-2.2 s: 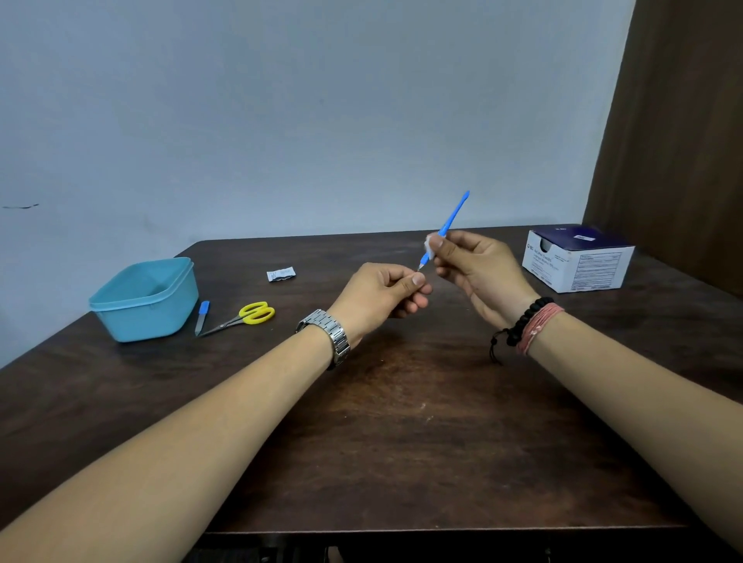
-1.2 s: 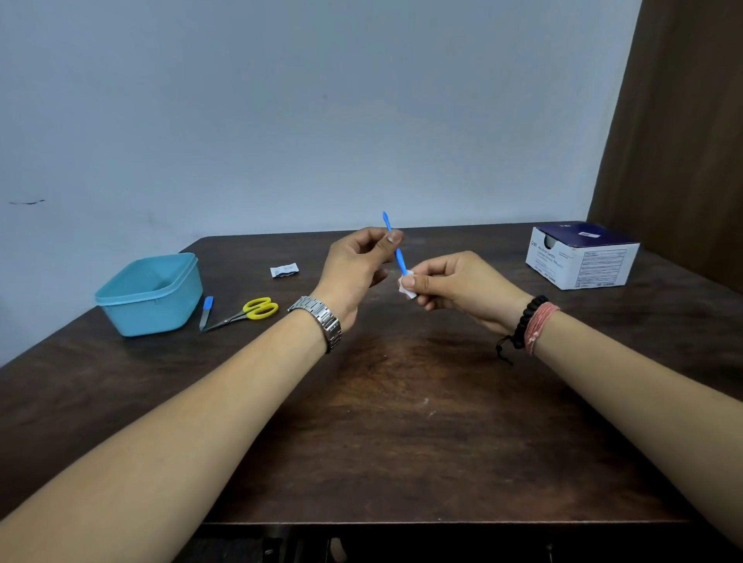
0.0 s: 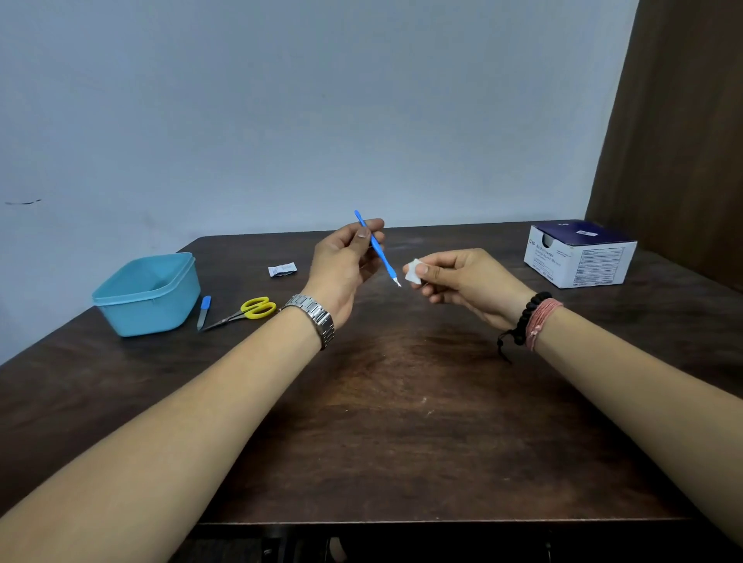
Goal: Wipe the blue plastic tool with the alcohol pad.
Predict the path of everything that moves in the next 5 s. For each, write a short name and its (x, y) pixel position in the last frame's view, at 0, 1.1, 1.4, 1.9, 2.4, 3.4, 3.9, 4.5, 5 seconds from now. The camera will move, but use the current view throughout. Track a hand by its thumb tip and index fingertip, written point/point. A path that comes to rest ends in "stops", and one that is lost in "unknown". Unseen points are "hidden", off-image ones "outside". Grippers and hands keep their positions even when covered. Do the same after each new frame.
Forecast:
blue plastic cuticle tool: (377, 247) (384, 249) (399, 260) (407, 268) (427, 259) (433, 264) (428, 263) (427, 256) (439, 247)
white alcohol pad: (413, 273) (416, 275) (404, 289) (408, 284) (422, 257) (437, 238) (435, 243) (427, 251) (430, 253)
left hand: (366, 230)/(383, 224) (374, 231)/(392, 225) (391, 242)/(408, 238) (403, 249)/(412, 244) (425, 277)/(426, 263) (431, 290)/(429, 288) (419, 277)/(429, 277) (426, 277)/(416, 268) (417, 271)/(410, 251)
right hand: (415, 269)/(405, 272) (417, 271)/(409, 275) (400, 282)/(396, 293) (405, 278)/(403, 291) (421, 253)/(412, 254) (438, 234)/(429, 238) (435, 238)/(427, 243) (421, 254)/(414, 253) (417, 261)/(411, 261)

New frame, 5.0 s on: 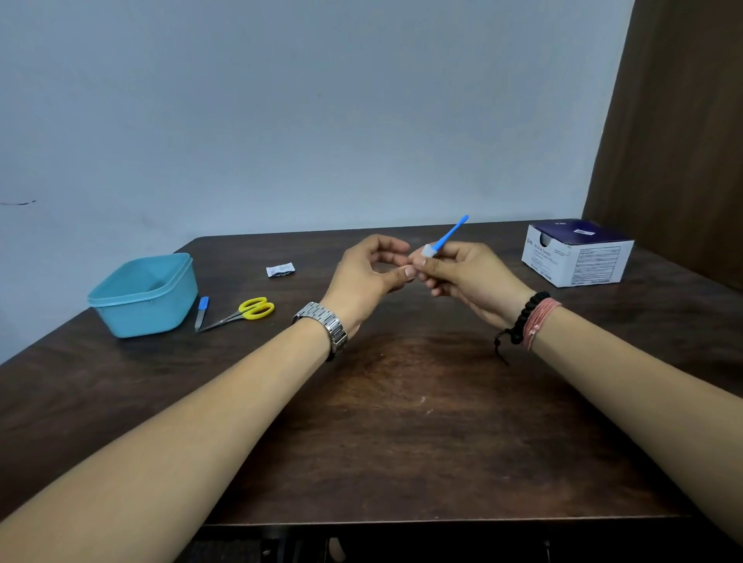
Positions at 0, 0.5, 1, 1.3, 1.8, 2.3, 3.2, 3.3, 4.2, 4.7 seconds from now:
blue plastic cuticle tool: (437, 246) (416, 270) (403, 255) (395, 251) (392, 253) (373, 235) (390, 251) (393, 252) (421, 253) (420, 246)
white alcohol pad: (427, 252) (412, 278) (404, 288) (405, 287) (402, 269) (399, 291) (402, 288) (404, 287) (418, 255) (419, 248)
left hand: (415, 271)/(408, 250) (424, 252)/(428, 242) (402, 236)/(414, 225) (391, 226)/(401, 217) (385, 233)/(397, 223) (363, 217)/(372, 207) (382, 233)/(392, 224) (385, 234)/(394, 226) (426, 267)/(425, 252) (422, 281)/(419, 277)
right hand: (414, 261)/(409, 260) (397, 288)/(400, 293) (392, 300)/(396, 305) (393, 297)/(394, 302) (402, 275)/(394, 281) (397, 293)/(389, 301) (400, 280)/(391, 293) (400, 278)/(392, 290) (418, 247)/(405, 252) (415, 255)/(412, 252)

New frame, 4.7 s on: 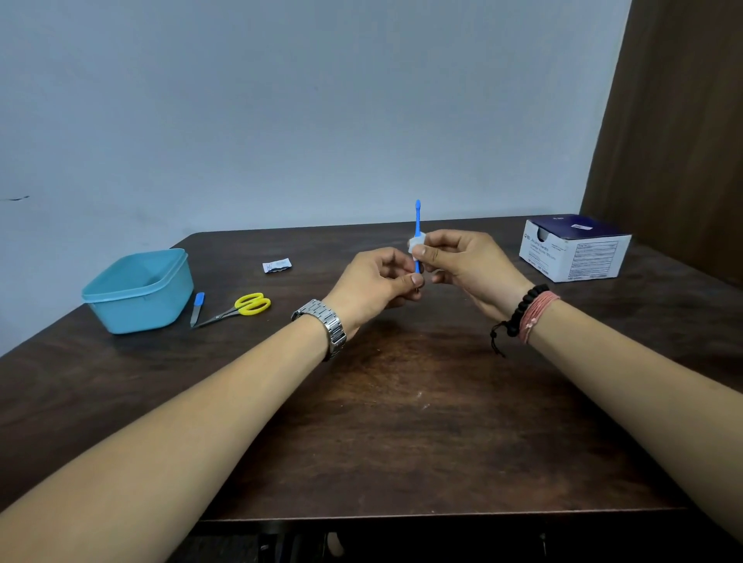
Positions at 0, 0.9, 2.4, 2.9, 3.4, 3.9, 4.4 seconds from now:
blue plastic cuticle tool: (418, 241) (432, 253) (428, 244) (418, 234) (399, 264) (392, 256) (383, 252)
white alcohol pad: (417, 244) (437, 226) (436, 224) (411, 253) (396, 280) (397, 289) (397, 287)
left hand: (420, 277)/(417, 273) (421, 286)/(427, 285) (419, 272)/(410, 275) (419, 267)/(408, 272) (397, 230)/(412, 228) (396, 228)/(399, 226) (381, 220)/(380, 228)
right hand: (413, 251)/(409, 247) (439, 220)/(432, 226) (434, 222)/(430, 230) (408, 252)/(402, 253) (392, 279)/(395, 291) stops

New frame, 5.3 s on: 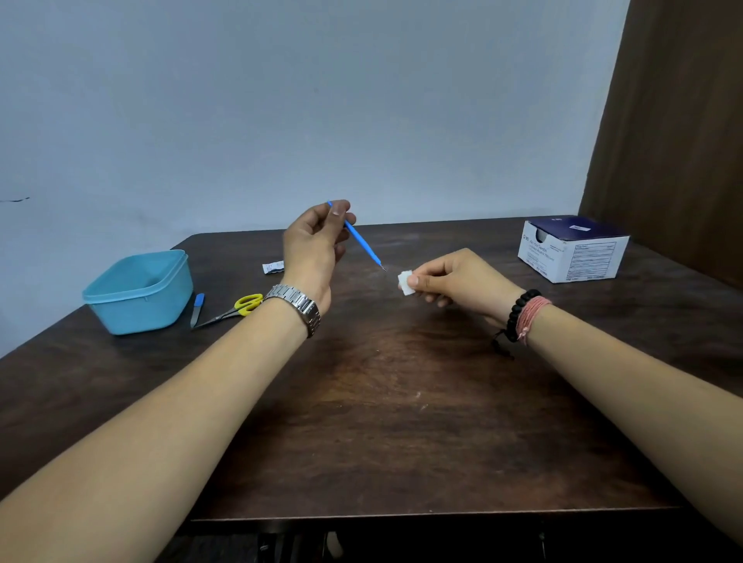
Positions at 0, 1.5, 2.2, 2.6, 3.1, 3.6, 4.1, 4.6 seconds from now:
blue plastic cuticle tool: (356, 236) (395, 258) (356, 234) (400, 262) (393, 258) (405, 271) (421, 257) (416, 257)
white alcohol pad: (406, 282) (412, 282) (419, 273) (415, 267) (406, 284) (410, 285) (419, 257) (421, 245)
left hand: (344, 205)/(351, 205) (381, 227)/(388, 231) (338, 209)/(337, 222) (388, 230)/(389, 238) (383, 224)/(383, 236) (401, 238)/(397, 253) (423, 272)/(418, 259) (413, 265)/(413, 267)
right hand: (408, 280)/(405, 287) (398, 258)/(402, 289) (409, 252)/(416, 283) (412, 251)/(399, 264) (397, 267)/(389, 284) (398, 266)/(393, 283) (420, 244)/(412, 250) (417, 254)/(414, 244)

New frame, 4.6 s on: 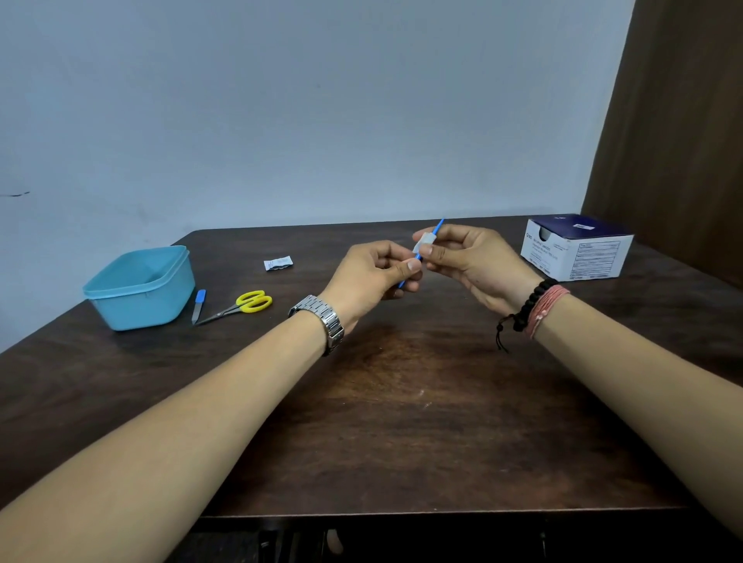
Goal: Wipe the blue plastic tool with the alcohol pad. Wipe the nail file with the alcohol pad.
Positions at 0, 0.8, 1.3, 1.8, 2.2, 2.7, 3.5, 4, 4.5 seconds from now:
blue plastic cuticle tool: (419, 254) (416, 254) (414, 252) (282, 210) (162, 269) hidden hidden hidden hidden
white alcohol pad: (425, 241) (437, 229) (441, 225) (425, 245) (415, 255) (414, 255) (399, 265) (410, 249) (406, 259)
nail file with blue handle: (199, 305) (199, 305) (199, 305) (199, 305) (199, 305) (199, 305) (301, 268) (376, 241) (401, 280)
left hand: (416, 262)/(416, 264) (405, 257)/(414, 261) (402, 259)/(405, 263) (279, 218)/(280, 221) (149, 272)/(144, 271) (221, 263)/(221, 258) (233, 274)/(232, 271) (372, 218)/(378, 213) (402, 251)/(404, 244)
right hand: (420, 251)/(417, 240) (430, 236)/(430, 229) (432, 232)/(434, 228) (420, 245)/(421, 241) (408, 254)/(409, 246) (407, 253)/(404, 253) (402, 263)/(398, 269) (419, 249)/(424, 240) (407, 256)/(414, 249)

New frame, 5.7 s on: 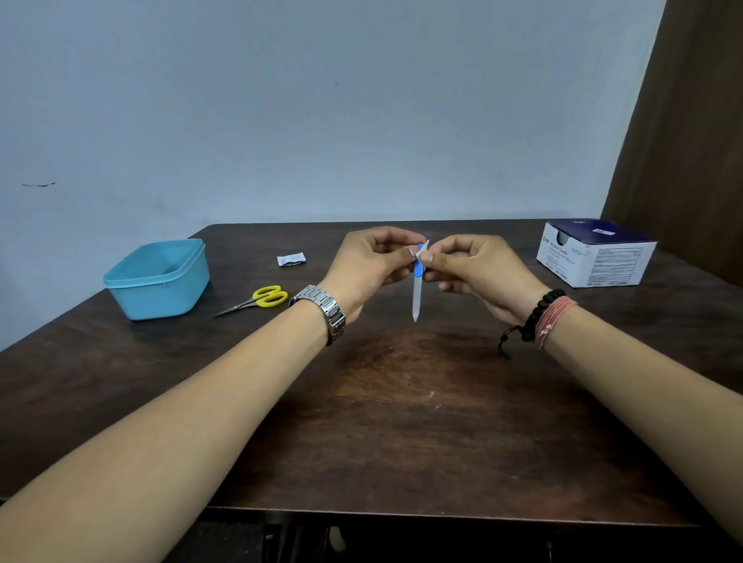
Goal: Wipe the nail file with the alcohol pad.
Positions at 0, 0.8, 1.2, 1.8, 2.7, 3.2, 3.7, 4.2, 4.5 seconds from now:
white alcohol pad: (419, 252) (421, 261) (421, 258) (421, 261) (438, 242) (438, 241) (439, 242) (434, 251) (447, 237)
nail file with blue handle: (418, 281) (414, 279) (413, 276) (422, 278) (434, 261) stops
left hand: (419, 249)/(422, 244) (414, 247)/(419, 240) (409, 245)/(411, 239) (410, 247)/(418, 242) (432, 272)/(416, 256) (430, 272)/(418, 258) (427, 275)/(416, 261) stops
right hand: (420, 257)/(425, 260) (417, 260)/(425, 252) (427, 256)/(422, 245) (420, 261)/(418, 261) (434, 244)/(433, 245) (434, 242)/(432, 245) (435, 244)/(433, 247) (429, 254)/(429, 256) (441, 240)/(441, 242)

